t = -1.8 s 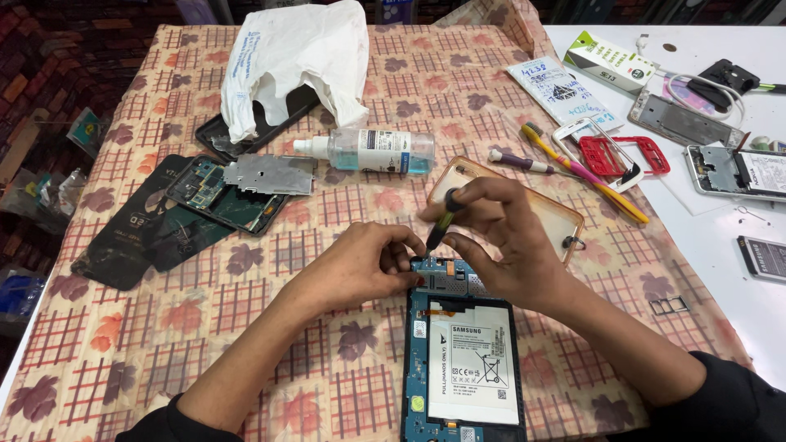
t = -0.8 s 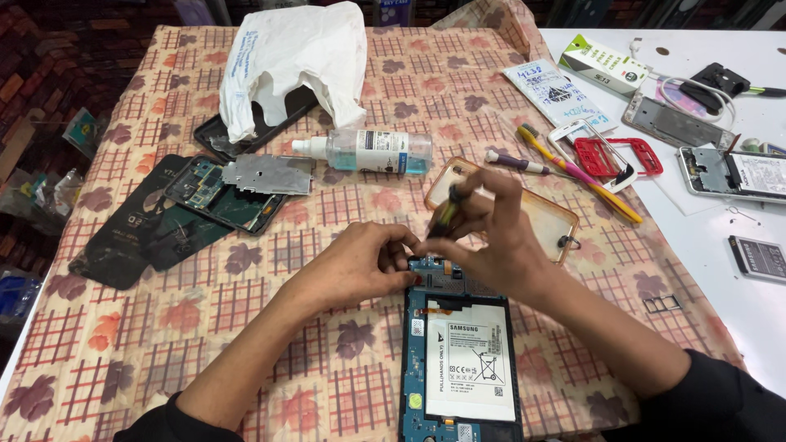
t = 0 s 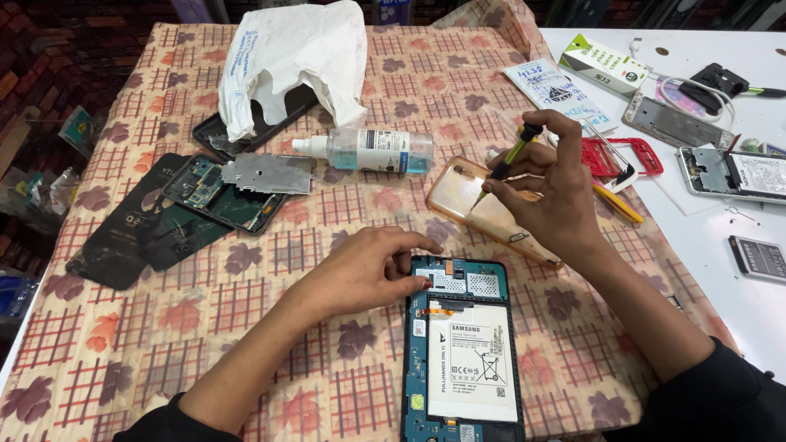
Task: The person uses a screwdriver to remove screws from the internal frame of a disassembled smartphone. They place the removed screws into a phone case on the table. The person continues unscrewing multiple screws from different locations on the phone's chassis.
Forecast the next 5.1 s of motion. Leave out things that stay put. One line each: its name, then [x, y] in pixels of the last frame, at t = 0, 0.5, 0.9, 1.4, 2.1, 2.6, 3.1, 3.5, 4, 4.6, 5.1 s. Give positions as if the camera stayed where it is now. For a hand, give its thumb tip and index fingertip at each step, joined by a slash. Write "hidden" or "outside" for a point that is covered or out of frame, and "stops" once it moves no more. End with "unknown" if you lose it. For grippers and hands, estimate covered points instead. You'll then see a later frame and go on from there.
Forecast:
black and green precision screwdriver: [507, 161] [501, 173] [471, 202] [461, 210] [457, 219] [449, 226] [456, 224] [458, 232] [518, 165] [508, 170] [507, 169]
left hand: [422, 287]/[431, 253] [423, 289]/[426, 257] [421, 288]/[425, 258] [421, 289]/[427, 257] [420, 288]/[427, 257] [417, 288]/[425, 257] [418, 288]/[424, 258] [420, 288]/[425, 256] [403, 335]/[425, 253] stops
right hand: [490, 184]/[528, 124] [484, 199]/[526, 129] [459, 229]/[494, 156] [455, 234]/[481, 165] [459, 239]/[484, 194] [449, 249]/[471, 206] [450, 248]/[482, 203] [439, 251]/[480, 204] [505, 178]/[555, 127] [495, 180]/[543, 131] [493, 184]/[538, 134]

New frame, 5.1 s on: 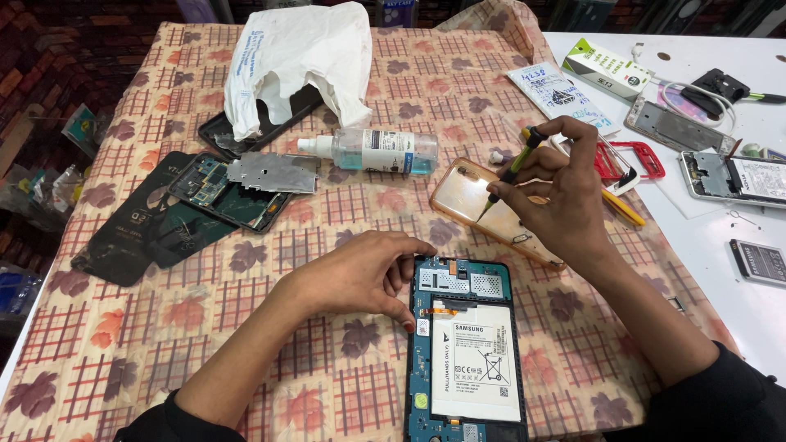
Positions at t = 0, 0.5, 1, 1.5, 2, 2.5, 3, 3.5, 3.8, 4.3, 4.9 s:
black and green precision screwdriver: [512, 171] [522, 169] [478, 231] [456, 297] [453, 365] [438, 381] [436, 386] [435, 388] [428, 403] outside [439, 379]
left hand: [406, 336]/[429, 255] [407, 335]/[431, 255] [406, 334]/[429, 255] [409, 346]/[430, 253] [412, 346]/[431, 257] stops
right hand: [498, 185]/[543, 136] [504, 182]/[558, 131] [464, 256]/[511, 189] [450, 332]/[477, 260] [455, 404]/[477, 320] [444, 425]/[465, 334] [441, 427]/[461, 342] [440, 431]/[463, 346] outside/[435, 370] outside [439, 428]/[461, 334]

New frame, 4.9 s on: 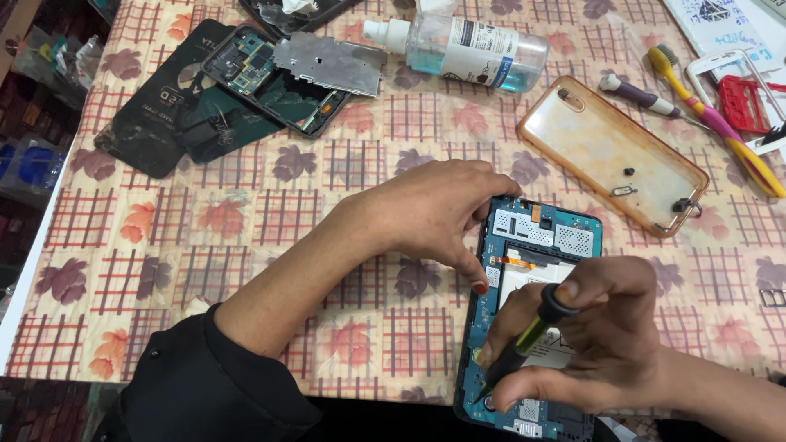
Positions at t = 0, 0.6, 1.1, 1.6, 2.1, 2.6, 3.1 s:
black and green precision screwdriver: [522, 344] [519, 349] [537, 345] [565, 366] [560, 381] [549, 383] [551, 386]
right hand: [508, 393]/[569, 301] [506, 402]/[567, 313] [527, 398]/[591, 300] [563, 428]/[613, 324] [555, 434]/[591, 340] [548, 432]/[577, 346] [550, 439]/[577, 354]

